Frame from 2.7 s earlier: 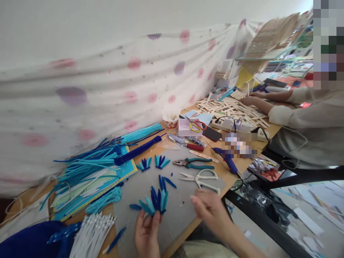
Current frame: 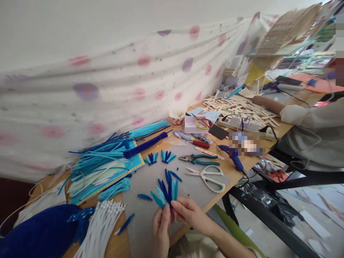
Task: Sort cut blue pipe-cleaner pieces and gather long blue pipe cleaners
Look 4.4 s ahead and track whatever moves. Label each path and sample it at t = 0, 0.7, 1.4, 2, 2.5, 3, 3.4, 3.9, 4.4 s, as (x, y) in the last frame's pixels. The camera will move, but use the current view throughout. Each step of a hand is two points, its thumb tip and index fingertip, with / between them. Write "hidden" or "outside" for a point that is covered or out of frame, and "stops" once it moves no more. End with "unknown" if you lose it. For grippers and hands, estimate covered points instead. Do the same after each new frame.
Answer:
large blue and turquoise pipe-cleaner fan: (166, 193) (170, 197) (173, 196) (170, 189) (169, 196) (170, 204) (168, 200) (170, 201) (169, 204)
left hand: (167, 207)/(169, 216) (169, 210)/(170, 225) (169, 209)/(174, 209) (166, 198)/(171, 210) (169, 190)/(170, 190) (165, 189)/(165, 191) (158, 194)/(158, 200) (161, 197)/(160, 200) (158, 198)/(156, 202)
right hand: (173, 201)/(176, 218) (172, 207)/(179, 229) (174, 208)/(184, 228) (173, 199)/(174, 210) (170, 207)/(168, 209) (169, 213)/(173, 221) (173, 194)/(178, 204) (173, 195)/(179, 203) (170, 197)/(181, 205)

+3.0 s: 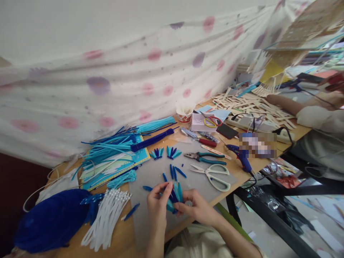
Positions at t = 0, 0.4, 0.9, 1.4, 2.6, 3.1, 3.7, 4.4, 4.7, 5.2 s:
large blue and turquoise pipe-cleaner fan: (174, 197) (172, 193) (174, 195) (174, 198) (174, 196) (174, 197) (173, 198) (168, 193) (173, 154) (173, 152)
left hand: (170, 183)/(170, 185) (163, 187)/(162, 193) (166, 190)/(165, 193) (164, 191)/(161, 195) (168, 191)/(168, 193) (164, 190)/(166, 194) (163, 189)/(164, 197) (155, 185)/(157, 186) (145, 192)/(147, 190) (161, 161)/(160, 155)
right hand: (174, 206)/(176, 213) (178, 189)/(183, 198) (178, 189)/(184, 197) (175, 191)/(185, 200) (177, 188)/(184, 197) (176, 192)/(184, 200) (179, 193)/(192, 202) (172, 191)/(177, 204) (173, 153)/(171, 158) (182, 188)/(190, 199)

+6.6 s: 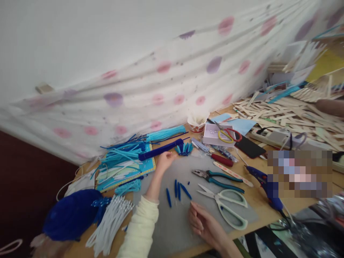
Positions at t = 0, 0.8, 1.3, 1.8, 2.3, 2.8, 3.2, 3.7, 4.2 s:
short blue pipe-cleaner piece: hidden (159, 196) (167, 193) (178, 181) hidden hidden hidden hidden hidden
bunch of short blue pipe-cleaner pieces: (178, 191) (178, 191) (177, 185) (186, 181) (170, 185) (137, 197) (139, 197) (137, 203) (137, 203)
left hand: (174, 150)/(172, 149) (157, 198)/(158, 198) (168, 194)/(168, 196) (179, 187)/(181, 181) (167, 179)/(178, 182) (141, 194)/(139, 194) (139, 198)/(137, 192) (160, 208)/(166, 198) (160, 212)/(166, 201)
right hand: (192, 201)/(196, 214) (189, 193)/(190, 197) (181, 188)/(180, 183) (190, 190)/(189, 181) (171, 192)/(167, 189) (179, 198)/(176, 205) (158, 227)/(166, 197) (161, 228)/(160, 210) (166, 214)/(164, 212)

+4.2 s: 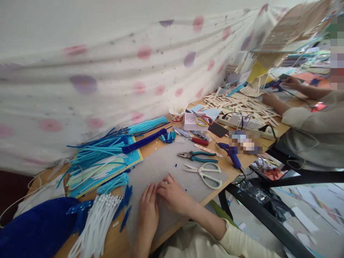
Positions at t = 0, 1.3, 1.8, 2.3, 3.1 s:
left hand: (153, 197)/(157, 187) (154, 184)/(154, 186) (153, 187)/(155, 188) (154, 186)/(155, 188) (146, 193)/(152, 191)
right hand: (160, 196)/(157, 196) (178, 172)/(170, 166) (255, 147)/(241, 144) unknown

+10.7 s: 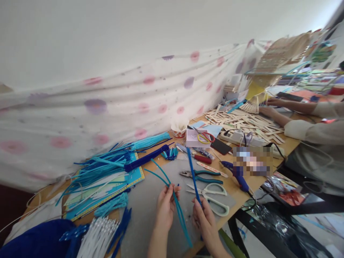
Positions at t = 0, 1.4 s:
long blue pipe cleaner: (195, 185) (214, 188)
long turquoise pipe cleaners: (174, 196) (212, 193)
left hand: (176, 185)/(175, 186) (178, 161)/(177, 168)
right hand: (194, 201)/(190, 203) (232, 193)/(239, 206)

